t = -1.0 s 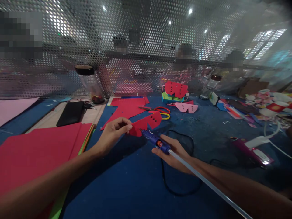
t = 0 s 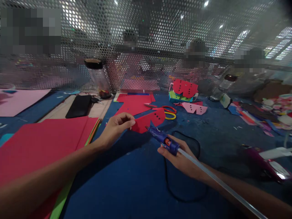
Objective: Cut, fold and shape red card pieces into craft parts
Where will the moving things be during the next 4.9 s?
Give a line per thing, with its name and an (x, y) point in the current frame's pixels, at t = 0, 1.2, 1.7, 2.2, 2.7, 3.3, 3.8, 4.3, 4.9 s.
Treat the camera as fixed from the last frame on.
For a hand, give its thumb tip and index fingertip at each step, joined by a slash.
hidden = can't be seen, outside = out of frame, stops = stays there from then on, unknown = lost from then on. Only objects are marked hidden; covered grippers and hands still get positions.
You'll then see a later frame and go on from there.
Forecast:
red card glasses with holes: (148, 120) (152, 124) (151, 124) (152, 124) (144, 113) (109, 112) (106, 111) (108, 112) (112, 114)
blue hot glue gun: (164, 141) (163, 141) (162, 141) (164, 141) (170, 136) (150, 127) (134, 128) (133, 129) (138, 126)
left hand: (136, 122)/(134, 123) (139, 125)/(136, 127) (140, 125)/(137, 127) (139, 125)/(136, 126) (130, 116)/(128, 116) (94, 117)/(92, 117) (91, 117)/(89, 117) (94, 118)/(92, 119) (98, 120)/(96, 121)
right hand: (159, 149)/(165, 149) (158, 149)/(166, 150) (157, 150)/(166, 150) (158, 149)/(166, 151) (163, 146)/(161, 143) (144, 138)/(147, 138) (130, 136)/(132, 132) (128, 137)/(129, 132) (133, 136)/(138, 139)

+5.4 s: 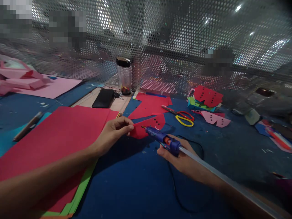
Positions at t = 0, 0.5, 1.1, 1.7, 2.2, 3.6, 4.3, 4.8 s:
blue hot glue gun: (164, 140) (160, 143) (160, 143) (160, 143) (160, 144) stops
right hand: (159, 149)/(164, 151) (156, 153)/(168, 155) (156, 153)/(167, 155) (156, 153)/(168, 156) (155, 155)/(167, 156) stops

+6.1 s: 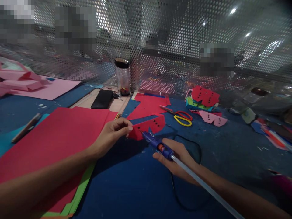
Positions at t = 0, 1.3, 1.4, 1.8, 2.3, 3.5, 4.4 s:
red card glasses with holes: (147, 126) (147, 126) (147, 126) (144, 120) (139, 116) (141, 118) (150, 129)
blue hot glue gun: (158, 145) (159, 145) (161, 144) (168, 136) (168, 148) (171, 145) (165, 148)
left hand: (134, 128)/(131, 129) (133, 127)/(131, 129) (133, 126)/(131, 129) (130, 124)/(128, 125) (127, 119)/(124, 120) (128, 121)/(127, 122) (137, 130)/(134, 132)
right hand: (154, 156)/(168, 157) (154, 156)/(168, 157) (155, 154)/(168, 157) (161, 149)/(163, 147) (166, 158)/(171, 162) (166, 156)/(167, 157) (159, 158)/(169, 161)

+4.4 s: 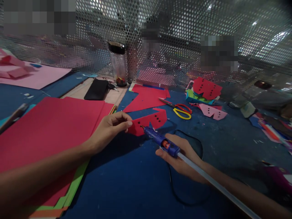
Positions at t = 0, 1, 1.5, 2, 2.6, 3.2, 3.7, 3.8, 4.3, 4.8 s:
red card glasses with holes: (148, 122) (148, 122) (147, 121) (147, 121) (147, 121) (147, 121) (145, 118) (143, 115) (139, 110) (140, 111)
blue hot glue gun: (163, 142) (162, 142) (162, 143) (162, 143) (161, 143) (162, 143) (168, 140) (170, 138) (170, 139) (166, 143)
left hand: (133, 123)/(131, 124) (133, 123)/(131, 125) (132, 121)/(130, 123) (132, 122)/(130, 124) (132, 122)/(129, 124) (131, 121)/(130, 123) (130, 119)/(128, 121) (129, 117)/(127, 119) (125, 114)/(123, 114) (126, 114)/(124, 116)
right hand: (156, 152)/(167, 154) (156, 152)/(165, 153) (156, 153)/(166, 154) (156, 153)/(167, 155) (156, 154)/(169, 155) (156, 154)/(169, 155) (161, 150)/(166, 151) (163, 149)/(166, 149) (166, 151)/(166, 150) (163, 154)/(170, 157)

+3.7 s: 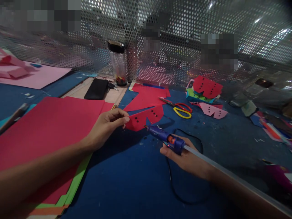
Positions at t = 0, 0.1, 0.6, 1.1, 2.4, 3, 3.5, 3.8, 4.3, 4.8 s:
red card glasses with holes: (145, 117) (143, 115) (139, 110) (140, 110) (145, 117) stops
blue hot glue gun: (168, 139) (170, 137) (170, 139) (166, 143) (167, 141) (165, 142) (164, 143) (164, 144) (162, 145) (165, 144)
left hand: (130, 118)/(128, 120) (128, 117)/(127, 118) (125, 113)/(123, 114) (126, 114)/(124, 115) (130, 119)/(128, 121) stops
right hand: (161, 149)/(166, 150) (163, 148)/(166, 148) (166, 150)/(166, 149) (163, 153)/(170, 156) (160, 150)/(170, 152) (158, 152)/(171, 153) (158, 153)/(168, 153) (158, 154)/(169, 154) (157, 154)/(168, 155) (159, 152)/(170, 153)

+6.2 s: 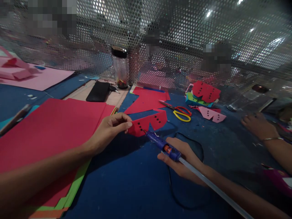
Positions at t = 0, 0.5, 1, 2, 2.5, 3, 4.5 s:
red card glasses with holes: (148, 122) (148, 122) (147, 121) (150, 121) (158, 130) (161, 143) (160, 151)
blue hot glue gun: (165, 146) (165, 146) (169, 145) (215, 138) (218, 137) (240, 157) (240, 157)
left hand: (133, 124)/(130, 126) (133, 123)/(130, 126) (132, 122)/(129, 124) (137, 123)/(134, 122) (143, 132)/(139, 131) (146, 141)/(142, 139) (143, 138)/(144, 140)
right hand: (159, 155)/(169, 157) (158, 156)/(170, 157) (162, 154)/(171, 156) (209, 140)/(216, 138) (215, 138)/(220, 137) (190, 138)/(182, 124) (188, 144)/(184, 143)

